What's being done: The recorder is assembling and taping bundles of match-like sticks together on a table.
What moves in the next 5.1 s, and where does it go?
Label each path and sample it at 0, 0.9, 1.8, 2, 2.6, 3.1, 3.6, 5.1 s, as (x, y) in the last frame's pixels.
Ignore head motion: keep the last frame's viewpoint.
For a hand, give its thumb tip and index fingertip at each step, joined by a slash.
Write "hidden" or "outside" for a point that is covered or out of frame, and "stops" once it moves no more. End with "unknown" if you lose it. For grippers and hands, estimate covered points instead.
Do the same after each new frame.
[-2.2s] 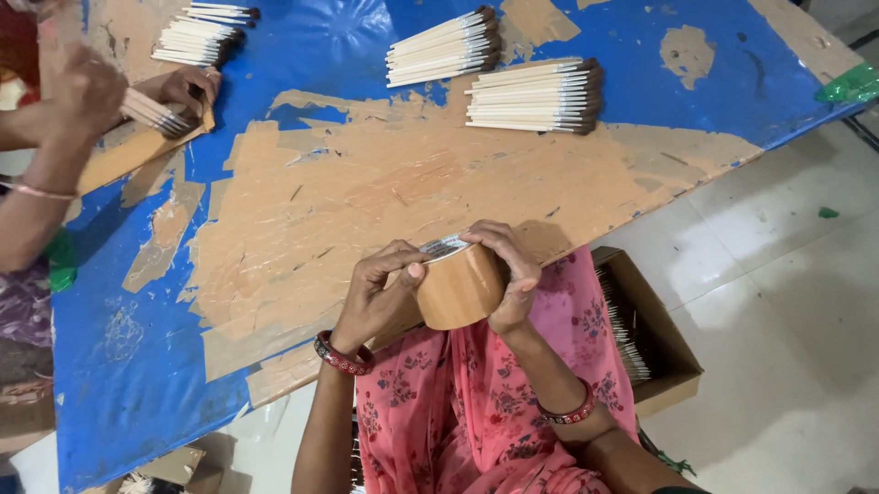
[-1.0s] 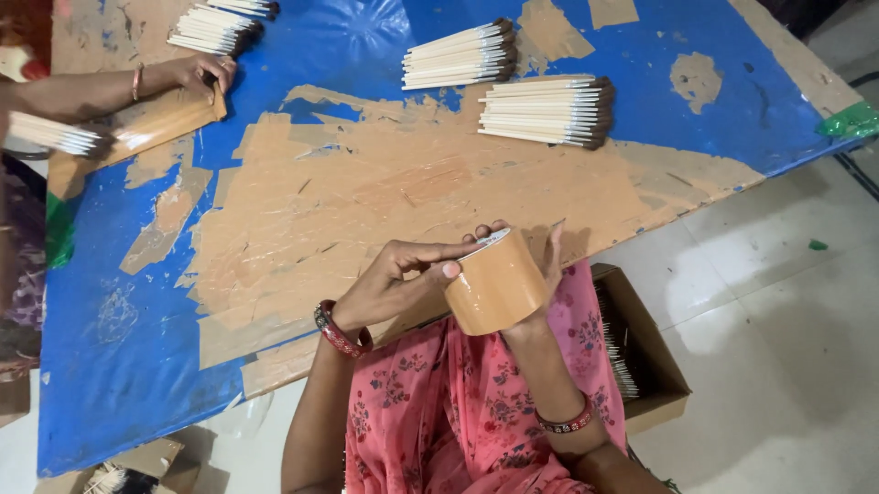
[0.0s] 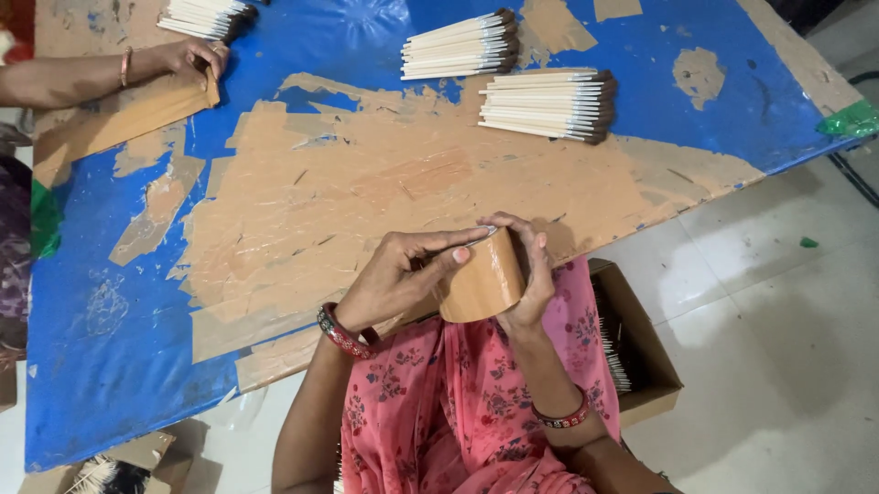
left hand: (467, 257)/(484, 234) (449, 265)/(478, 218) (455, 272)/(475, 220) (459, 276)/(477, 227) (461, 277)/(462, 234) (463, 260)/(470, 248) (451, 252)/(471, 232) (451, 286)/(447, 258)

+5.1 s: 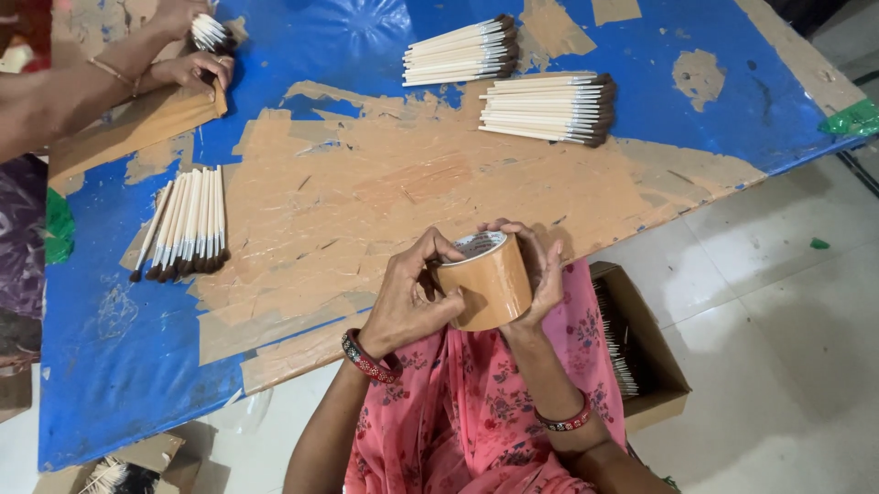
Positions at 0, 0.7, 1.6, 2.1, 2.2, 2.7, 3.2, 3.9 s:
left hand: (455, 291)/(451, 263) (488, 328)/(463, 251) (472, 337)/(457, 269) (457, 329)/(462, 269) (457, 333)/(465, 264) (455, 291)/(465, 275) (448, 299)/(456, 281) (442, 307)/(454, 289)
right hand: (563, 245)/(507, 232) (569, 243)/(509, 228) (567, 253)/(503, 240) (570, 251)/(504, 239) (566, 247)/(503, 236) (564, 249)/(499, 243) stops

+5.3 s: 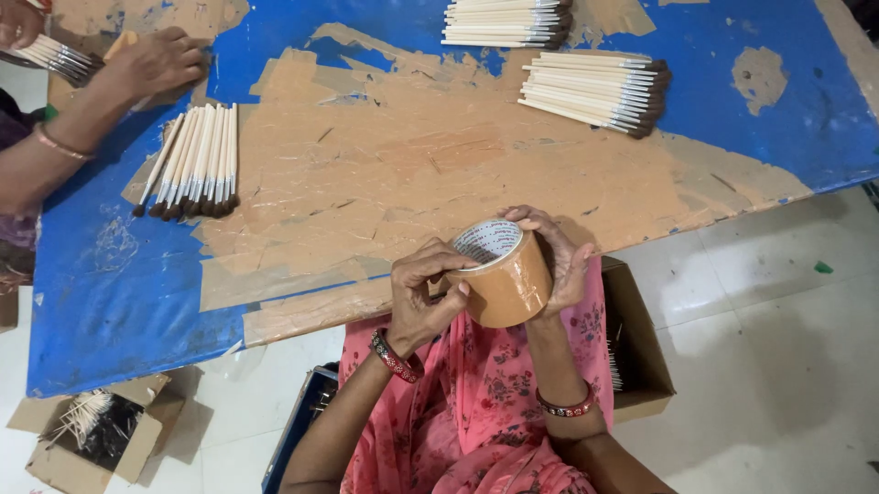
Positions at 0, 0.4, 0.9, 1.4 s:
roll of brown packing tape: (501, 273) (498, 271) (500, 262) (468, 244)
left hand: (459, 285)/(472, 265) (453, 287)/(470, 265) (445, 276)/(461, 243) (426, 220)/(438, 184)
right hand: (596, 249)/(523, 230) (591, 250)/(520, 230) (596, 247)/(530, 222) (457, 276)/(484, 226)

